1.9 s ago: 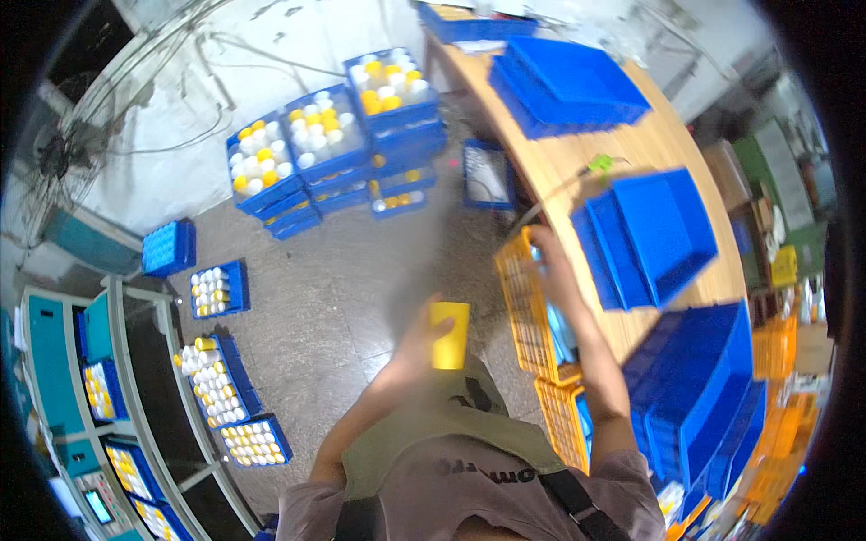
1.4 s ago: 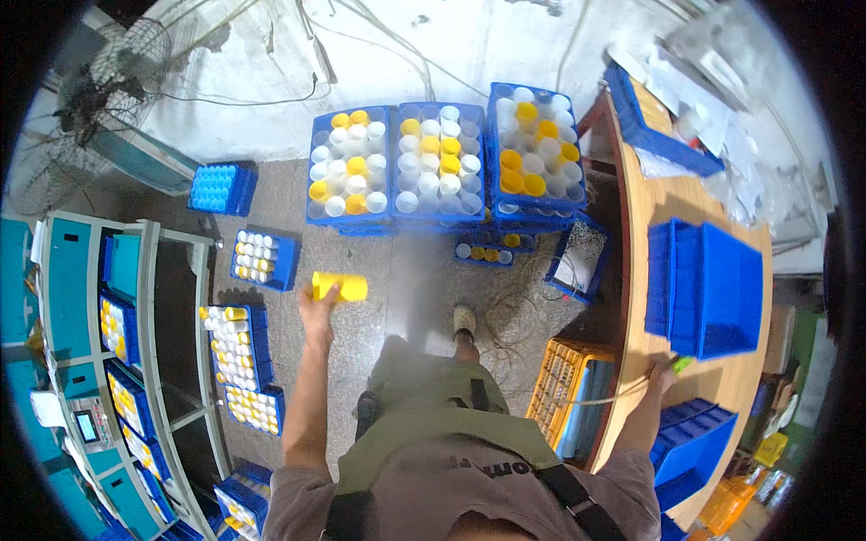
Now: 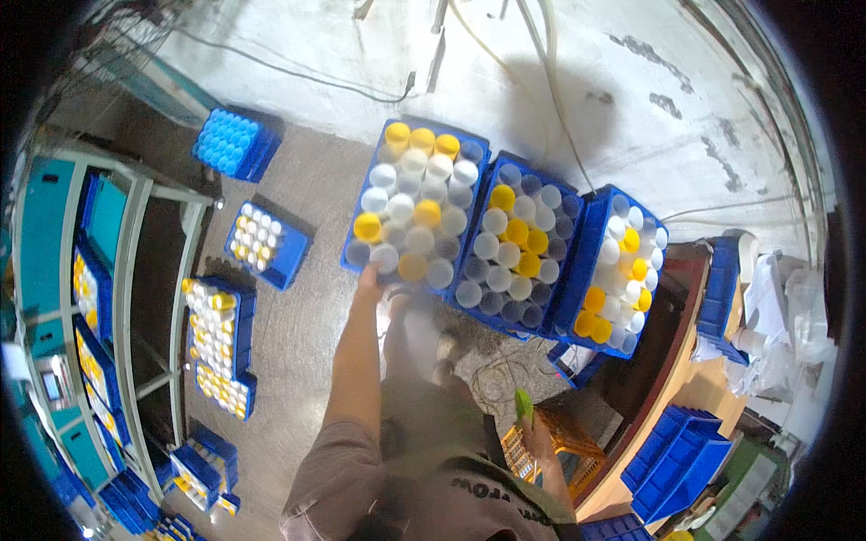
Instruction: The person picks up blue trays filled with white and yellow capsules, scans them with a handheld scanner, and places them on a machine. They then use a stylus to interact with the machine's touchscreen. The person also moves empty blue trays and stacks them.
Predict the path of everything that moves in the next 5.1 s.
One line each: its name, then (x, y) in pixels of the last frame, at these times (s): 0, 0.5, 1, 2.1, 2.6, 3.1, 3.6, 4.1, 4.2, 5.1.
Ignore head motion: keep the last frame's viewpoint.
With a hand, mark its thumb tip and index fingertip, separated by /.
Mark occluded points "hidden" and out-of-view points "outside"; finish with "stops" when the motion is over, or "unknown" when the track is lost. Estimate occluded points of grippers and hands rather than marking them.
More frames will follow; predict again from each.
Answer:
blue tray of white and yellow cups: (414, 207) (366, 310) (358, 398) (396, 454) (385, 456) (386, 455) (375, 457) (350, 445) (344, 447) (226, 446)
yellow plastic cup: (447, 146) (431, 248) (422, 363) (451, 416) (430, 407) (437, 407) (419, 404) (374, 391) (365, 394) (218, 382)
green air blow gun: (524, 406) (420, 442) (445, 458) outside (454, 523) (494, 472) (490, 478) (452, 537) (444, 539) (303, 431)
left hand: (379, 261)/(381, 259) (335, 371)/(318, 364) (320, 445)/(316, 436) (358, 474)/(342, 463) (349, 474)/(348, 470) (347, 483)/(347, 478) (344, 483)/(346, 479) (328, 467)/(328, 463) (324, 469)/(326, 465) (258, 474)/(256, 467)
right hand: (522, 418)/(526, 411) (434, 433)/(444, 415) (459, 450)/(477, 435) (434, 525)/(442, 511) (464, 514)/(474, 498) (503, 464)/(514, 449) (499, 477)/(510, 457) (467, 534)/(471, 520) (461, 537)/(465, 521) (316, 438)/(329, 424)

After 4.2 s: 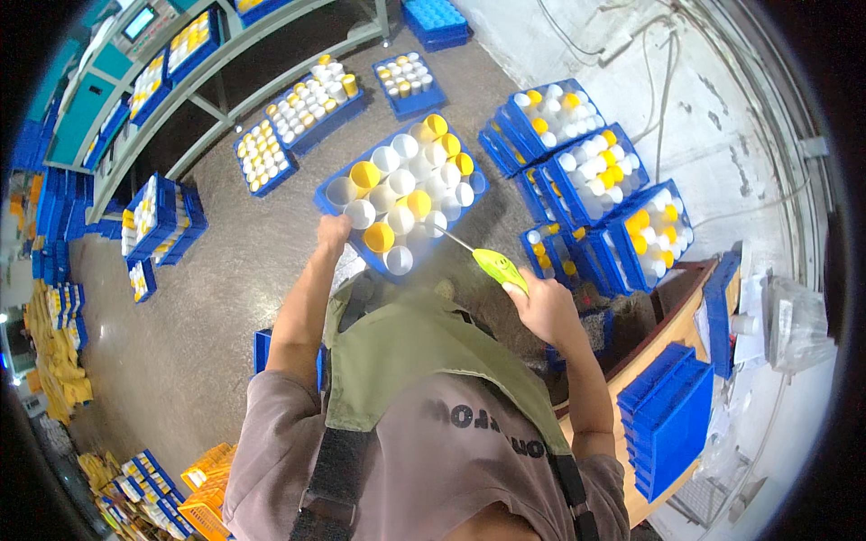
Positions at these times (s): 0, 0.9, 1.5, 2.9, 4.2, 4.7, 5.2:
blue tray of white and yellow cups: (402, 195) (305, 137) outside outside stops
yellow plastic cup: (463, 164) (343, 85) outside hidden hidden hidden hidden
green air blow gun: (499, 268) (478, 136) (461, 155) (258, 136) (332, 187) stops
left hand: (345, 218)/(343, 224) (266, 188)/(267, 186) (328, 11)/(329, 17) (158, 49)/(157, 39) unknown
right hand: (509, 289)/(518, 277) (447, 118)/(465, 120) (440, 137)/(450, 148) (220, 135)/(230, 124) (279, 159)/(288, 159) unknown

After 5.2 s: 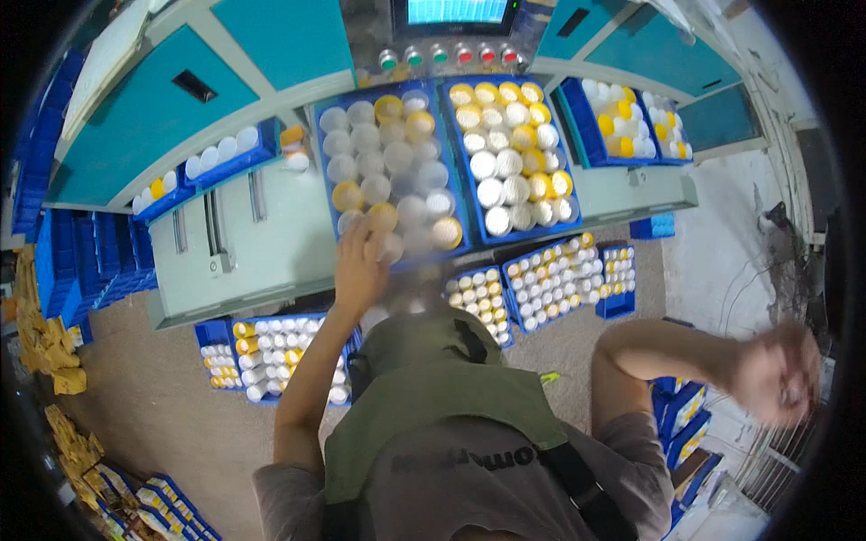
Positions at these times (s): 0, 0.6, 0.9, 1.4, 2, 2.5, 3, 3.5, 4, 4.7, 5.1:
red stylus: hidden (478, 74) (468, 71) (470, 67) (502, 49) (495, 48) (459, 47) (478, 54) (512, 54) (475, 56) (486, 50)
left hand: (389, 258)/(379, 226) (380, 247)/(355, 209) stops

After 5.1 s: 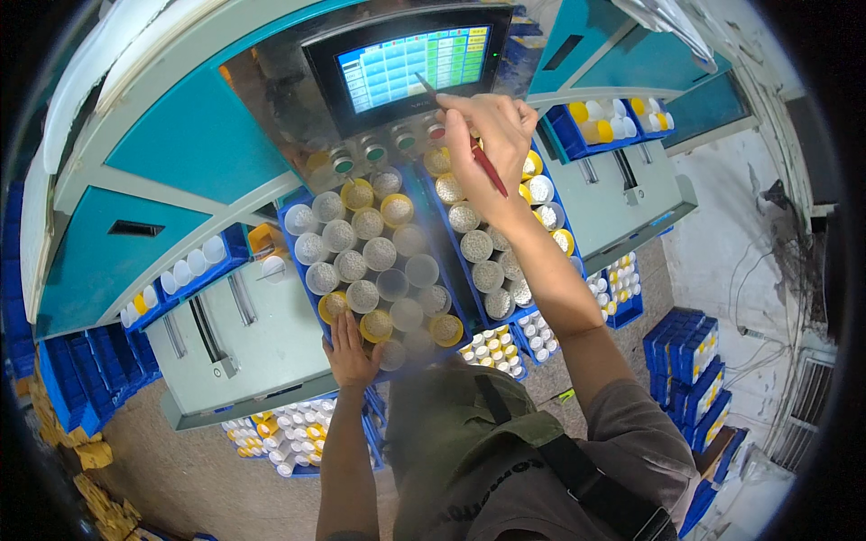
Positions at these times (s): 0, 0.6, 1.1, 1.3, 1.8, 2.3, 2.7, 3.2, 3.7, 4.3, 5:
red stylus: (465, 138) (472, 131) (449, 129) (458, 140) (446, 122) (464, 134) (477, 117) (480, 131) (488, 132) (507, 115) (500, 108)
right hand: (450, 116)/(444, 105) (456, 106)/(449, 97) (439, 117)/(432, 108) (442, 122)/(436, 111) (431, 103)/(422, 91) (453, 117)/(448, 106) (465, 102)/(460, 90) (472, 110)/(463, 95) (475, 114)/(470, 103) (498, 94)/(492, 82) (491, 92)/(486, 82)

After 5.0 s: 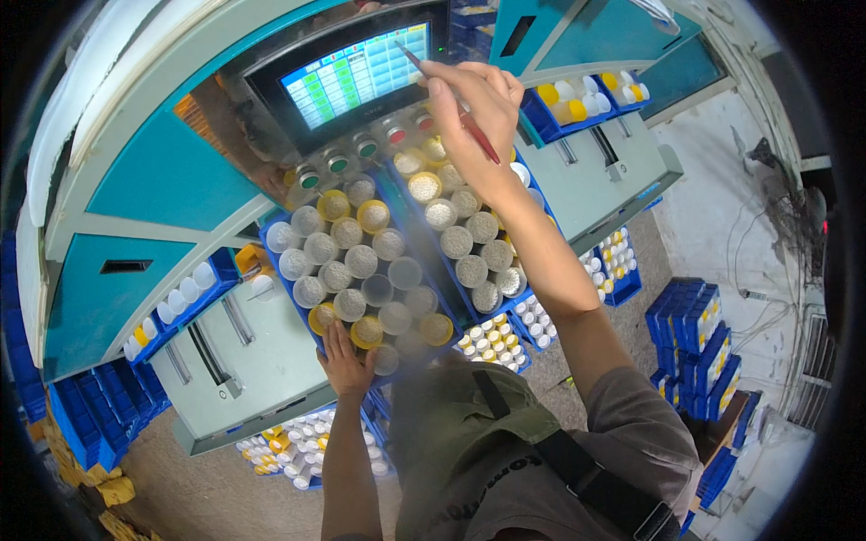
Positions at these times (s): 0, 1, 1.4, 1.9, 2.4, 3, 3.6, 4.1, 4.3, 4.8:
red stylus: (451, 103) (452, 137) (444, 125) (468, 115) (465, 124) (464, 128) (435, 136) (423, 136) (416, 126) (423, 140)
right hand: (439, 88)/(433, 78) (438, 119)/(432, 112) (434, 107)/(425, 95) (450, 95)/(447, 86) (451, 100)/(443, 90) (452, 106)/(444, 101) (423, 116)/(411, 105) (409, 117)/(401, 106) (400, 108)/(391, 97) (407, 122)/(399, 111)

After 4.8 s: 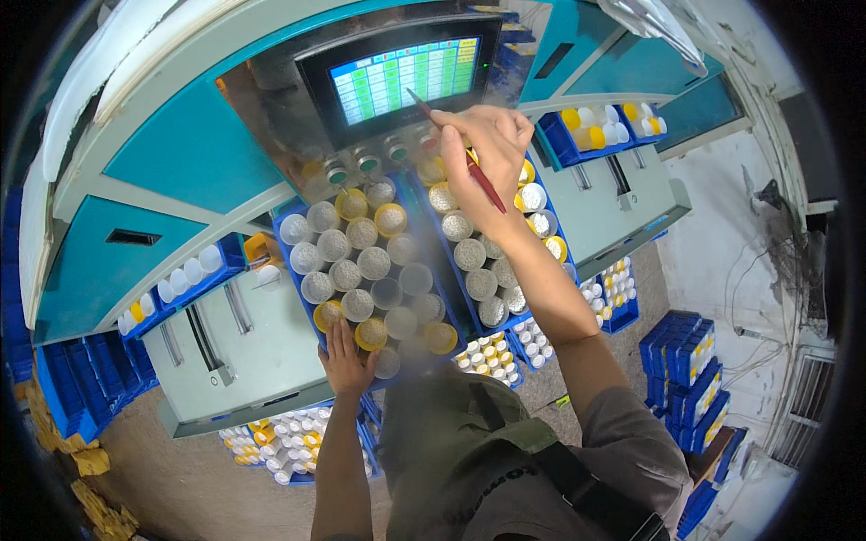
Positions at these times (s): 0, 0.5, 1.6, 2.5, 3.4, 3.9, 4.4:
red stylus: (460, 151) (438, 151) (502, 184) (505, 252) (506, 253) (506, 252) (526, 210)
right hand: (447, 131)/(441, 119) (423, 128)/(416, 118) (488, 164)/(486, 149) (495, 272)/(498, 257) (497, 269)/(498, 255) (495, 269)/(498, 255) (511, 216)/(515, 188)

